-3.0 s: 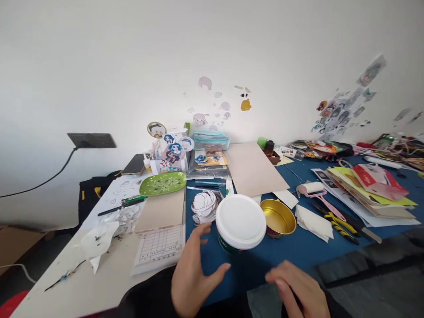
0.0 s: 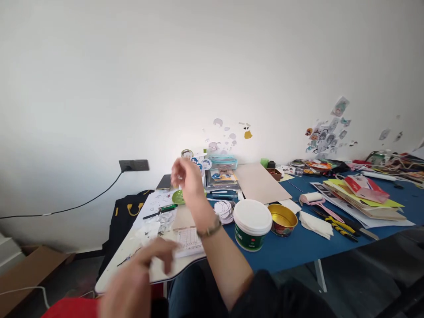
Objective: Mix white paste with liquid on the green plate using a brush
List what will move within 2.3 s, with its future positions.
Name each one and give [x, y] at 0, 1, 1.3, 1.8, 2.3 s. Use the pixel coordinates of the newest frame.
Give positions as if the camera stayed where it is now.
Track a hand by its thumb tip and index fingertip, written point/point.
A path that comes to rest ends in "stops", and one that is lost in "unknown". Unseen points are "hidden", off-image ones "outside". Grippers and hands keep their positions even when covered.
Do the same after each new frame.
round white plastic lid: [252, 216] [252, 216] [254, 220] [252, 215] [263, 206]

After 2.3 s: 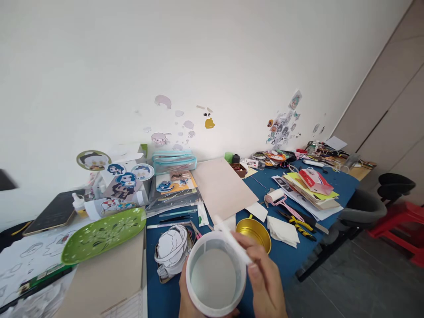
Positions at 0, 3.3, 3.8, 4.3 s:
green tub of white paste: [216, 276] hidden hidden outside

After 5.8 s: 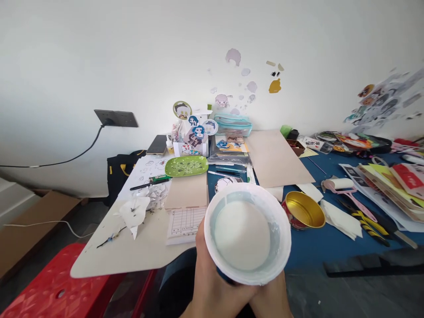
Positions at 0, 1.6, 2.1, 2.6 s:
green tub of white paste: [246, 234] hidden [154, 235] [151, 252]
green patterned plate: [187, 166] [180, 170] [180, 182] [180, 182]
right hand: [236, 251]/[270, 216] [196, 181]/[193, 179] [193, 210]/[187, 195] [152, 281]/[170, 207]

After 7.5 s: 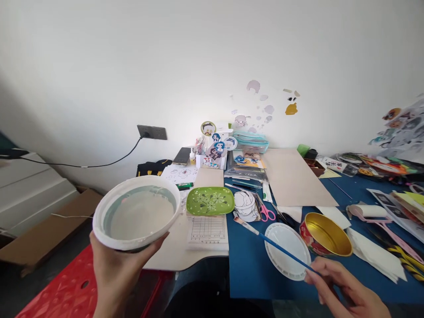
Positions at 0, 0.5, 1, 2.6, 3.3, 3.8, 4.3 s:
green tub of white paste: [137, 215] [162, 205] [178, 191] hidden [214, 164] stops
blue-handled paintbrush: hidden hidden hidden [315, 250] [290, 229] [214, 217] [209, 225]
left hand: [165, 230]/[111, 205] [171, 224]/[132, 197] [184, 211]/[155, 180] unknown

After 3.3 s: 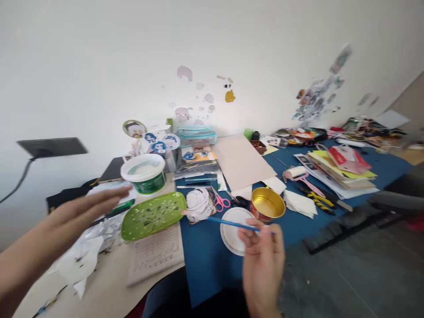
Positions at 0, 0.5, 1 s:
blue-handled paintbrush: [229, 223] [128, 254] [134, 261]
left hand: [130, 203]/[134, 199] [149, 253]/[157, 277] [148, 259]/[151, 288]
right hand: [264, 227]/[260, 233] [265, 242]/[259, 248] [255, 248]/[251, 257]

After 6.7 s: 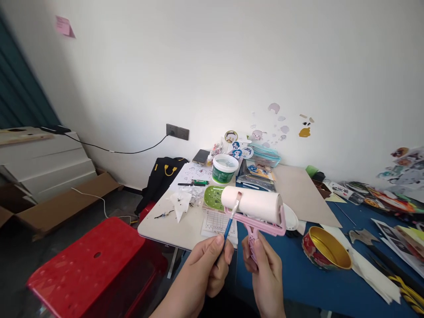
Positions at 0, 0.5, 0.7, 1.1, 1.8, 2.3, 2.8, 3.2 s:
blue-handled paintbrush: [227, 230] [223, 229] [224, 233] [225, 236] [231, 248] [236, 253] [238, 248] [230, 227]
pink lint roller: [254, 210] [252, 225] [261, 199] [261, 214] [268, 221] [273, 211] [275, 212] [246, 225]
left hand: [225, 234]/[225, 262] [224, 235]/[226, 264] [222, 239]/[225, 268] [222, 246]/[224, 256] [232, 268]/[235, 257] [234, 261]/[242, 292] [232, 248]/[239, 275] [228, 236]/[232, 252]
right hand: [254, 244]/[246, 262] [251, 251]/[243, 259] [263, 233]/[254, 248] [263, 241]/[256, 262] [267, 248]/[260, 272] [271, 241]/[263, 256] [275, 241]/[267, 263] [255, 249]/[249, 268]

